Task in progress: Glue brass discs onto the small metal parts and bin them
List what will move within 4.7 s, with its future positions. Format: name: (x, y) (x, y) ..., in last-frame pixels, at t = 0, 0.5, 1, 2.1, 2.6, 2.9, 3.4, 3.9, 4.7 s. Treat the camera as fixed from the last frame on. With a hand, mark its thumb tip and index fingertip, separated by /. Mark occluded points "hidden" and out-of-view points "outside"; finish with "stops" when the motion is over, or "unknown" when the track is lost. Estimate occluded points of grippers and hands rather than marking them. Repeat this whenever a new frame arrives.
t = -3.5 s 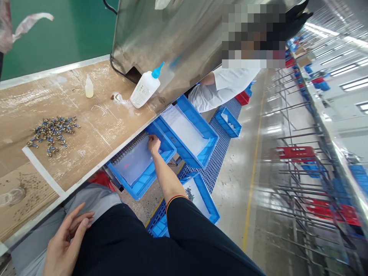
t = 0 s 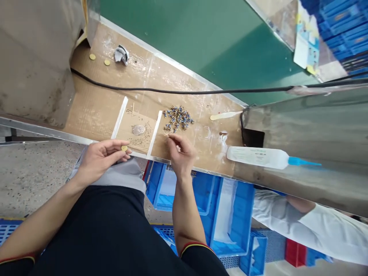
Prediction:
small blue and brass metal part: (167, 136) (152, 132) (144, 131) (143, 132) (144, 130) (147, 133) (130, 147) (130, 148) (131, 153)
right hand: (168, 138)/(167, 136) (155, 133)/(152, 133) (149, 133)/(142, 132) (148, 132)/(143, 132) (149, 133)/(143, 131) (152, 136)/(148, 134) (135, 149)/(131, 147) (135, 150)/(131, 148) (135, 158)/(129, 154)

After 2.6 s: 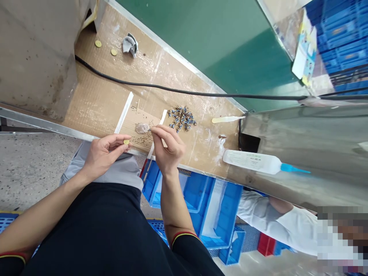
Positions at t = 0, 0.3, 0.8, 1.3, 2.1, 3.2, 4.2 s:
brass disc: (127, 142) (127, 141) (132, 146) (133, 147) (134, 151) (161, 170) hidden
small blue and brass metal part: (150, 129) (154, 132) (136, 146) (136, 147) (136, 153) hidden hidden
left hand: (133, 146)/(132, 138) (133, 145)/(132, 137) (136, 149)/(139, 141) (135, 150)/(140, 141) (132, 153)/(141, 146) (165, 172)/(158, 153) (158, 174)/(149, 158)
right hand: (155, 132)/(150, 130) (159, 135)/(155, 134) (141, 149)/(138, 146) (141, 150)/(137, 148) (140, 158)/(137, 154) (168, 175)/(162, 170) (164, 168)/(164, 164)

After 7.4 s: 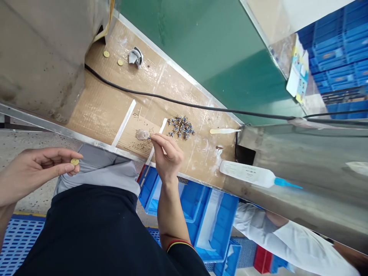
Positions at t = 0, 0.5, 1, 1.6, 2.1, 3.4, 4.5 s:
brass disc: (75, 162) (74, 161) (79, 160) (128, 157) (127, 158) (133, 159) (136, 157)
small blue and brass metal part: (149, 137) (151, 137) (151, 136) (138, 157) (132, 161) (134, 161) (136, 161)
left hand: (74, 164)/(75, 156) (74, 163)/(76, 156) (80, 162)/(83, 156) (131, 160)/(136, 152) (132, 160)/(128, 157) (132, 159)/(136, 156) (130, 159)/(139, 152)
right hand: (155, 140)/(149, 137) (156, 139)/(151, 136) (157, 139)/(151, 135) (143, 160)/(143, 157) (137, 164)/(136, 163) (137, 163)/(139, 162) (137, 166)/(146, 167)

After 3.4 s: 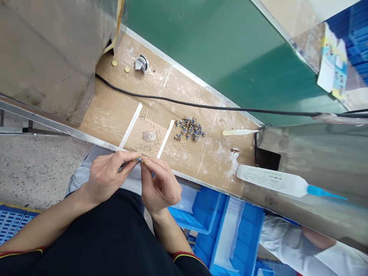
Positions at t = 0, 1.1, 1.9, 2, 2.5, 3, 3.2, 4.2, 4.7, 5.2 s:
brass disc: (139, 158) (142, 156) (145, 152) (145, 152) (142, 154) (147, 159) (149, 159) (147, 160) (150, 165) (152, 170)
small blue and brass metal part: (140, 160) (142, 159) (146, 156) (145, 155) (143, 160) (147, 166) (148, 166) (147, 166) (150, 172) (151, 177)
left hand: (138, 159)/(141, 156) (136, 159)/(145, 151) (146, 154)/(143, 151) (145, 153)/(142, 151) (142, 155)/(141, 152) (145, 161)/(147, 160) (147, 161)/(149, 161) (145, 161)/(147, 161) (148, 168)/(149, 165) (147, 169)/(149, 172)
right hand: (143, 163)/(144, 161) (143, 165)/(150, 164) (144, 164)/(150, 162) (143, 163)/(151, 162) (151, 163)/(153, 158) (150, 162)/(150, 162) (150, 162)/(151, 162) (150, 161)/(150, 162) (151, 167)/(154, 165) (153, 172)/(156, 172)

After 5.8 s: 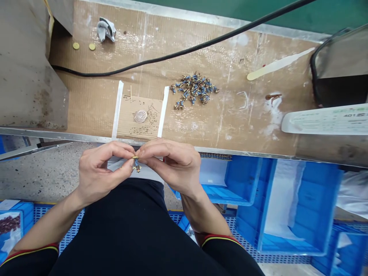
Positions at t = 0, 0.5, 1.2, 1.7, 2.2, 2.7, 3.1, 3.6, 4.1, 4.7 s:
brass disc: (136, 157) (139, 147) (144, 155) (139, 152) (141, 151) (141, 153) hidden hidden hidden hidden
small blue and brass metal part: (136, 165) (140, 155) (147, 163) (139, 159) (134, 148) (134, 149) hidden hidden hidden hidden
left hand: (132, 158)/(134, 160) (137, 149)/(137, 150) (138, 159)/(143, 158) (140, 155)/(137, 158) (146, 155)/(143, 160) (144, 155)/(142, 161) (160, 161)/(152, 160) (155, 161)/(153, 161) (170, 168)/(167, 169) (155, 166)/(147, 165)
right hand: (138, 158)/(136, 160) (143, 149)/(141, 152) (145, 156)/(147, 153) (142, 155)/(143, 150) (143, 151)/(142, 146) (143, 153)/(142, 149) (150, 164)/(148, 157) (198, 158)/(197, 156) (187, 153)/(187, 150) (224, 156)/(216, 155)

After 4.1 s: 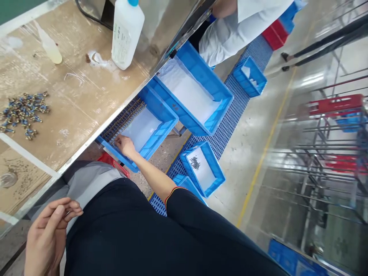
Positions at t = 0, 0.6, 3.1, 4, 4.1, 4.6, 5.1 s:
brass disc: hidden hidden outside (1, 237) (0, 238) outside (2, 237)
left hand: (65, 201)/(69, 201) (49, 216)/(62, 210) outside outside/(4, 229) outside/(3, 230) outside/(2, 229) outside/(8, 223)
right hand: (116, 144)/(114, 142) (112, 135)/(114, 135) (1, 195)/outside (6, 197)/(1, 202) (6, 197)/(1, 202) (2, 195)/(1, 198) outside

